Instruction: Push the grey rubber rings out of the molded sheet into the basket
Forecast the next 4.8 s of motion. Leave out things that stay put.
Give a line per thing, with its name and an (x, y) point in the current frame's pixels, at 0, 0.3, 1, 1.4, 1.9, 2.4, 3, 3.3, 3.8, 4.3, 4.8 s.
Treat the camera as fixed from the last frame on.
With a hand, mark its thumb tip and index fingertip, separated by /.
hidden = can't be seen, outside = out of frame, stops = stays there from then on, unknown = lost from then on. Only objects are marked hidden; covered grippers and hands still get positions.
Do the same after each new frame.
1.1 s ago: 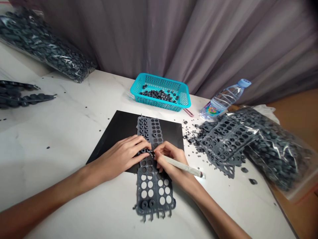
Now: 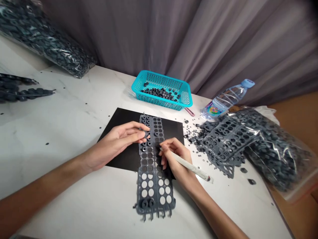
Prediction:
white pen-shaped tool: (188, 165) (187, 167) (185, 166) (185, 167) (185, 165) (179, 165) (176, 163) (175, 164) (175, 165) (174, 167) (182, 164)
grey rubber ring: (147, 135) (149, 141) (152, 143) (153, 142) (153, 143) hidden hidden hidden hidden hidden hidden
grey rubber ring: (144, 149) (144, 149) (144, 149) (144, 149) (144, 149) (144, 149) (143, 149) (141, 148) (141, 147) (142, 146) (134, 121)
left hand: (145, 133)/(149, 130) (148, 138)/(154, 137) (149, 138)/(155, 139) (150, 141)/(155, 141) (151, 143)/(157, 141) (165, 82)/(167, 80) (145, 153)/(148, 149) (144, 154)/(148, 151) (143, 151)/(146, 150) (145, 151)/(146, 150) (131, 118)/(133, 118)
right hand: (162, 143)/(162, 147) (161, 144)/(161, 149) (160, 145)/(159, 151) (159, 145)/(159, 150) (160, 144)/(160, 150) (161, 147)/(158, 152) (154, 150)/(154, 153) (153, 154)/(151, 156) (152, 154)/(151, 155) (152, 154)/(151, 156) (158, 147)/(156, 149)

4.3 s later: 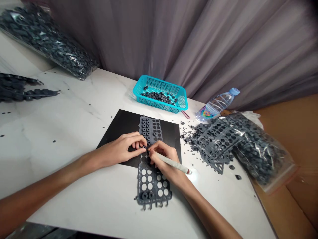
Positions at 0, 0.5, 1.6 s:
white pen-shaped tool: (171, 163) (178, 161) (179, 163)
grey rubber ring: (142, 145) (136, 122) (149, 144)
left hand: (145, 149)/(146, 148) (134, 118)/(136, 119) (147, 137)/(153, 140)
right hand: (151, 151)/(151, 154) (157, 146)/(155, 147) (158, 144)/(157, 149)

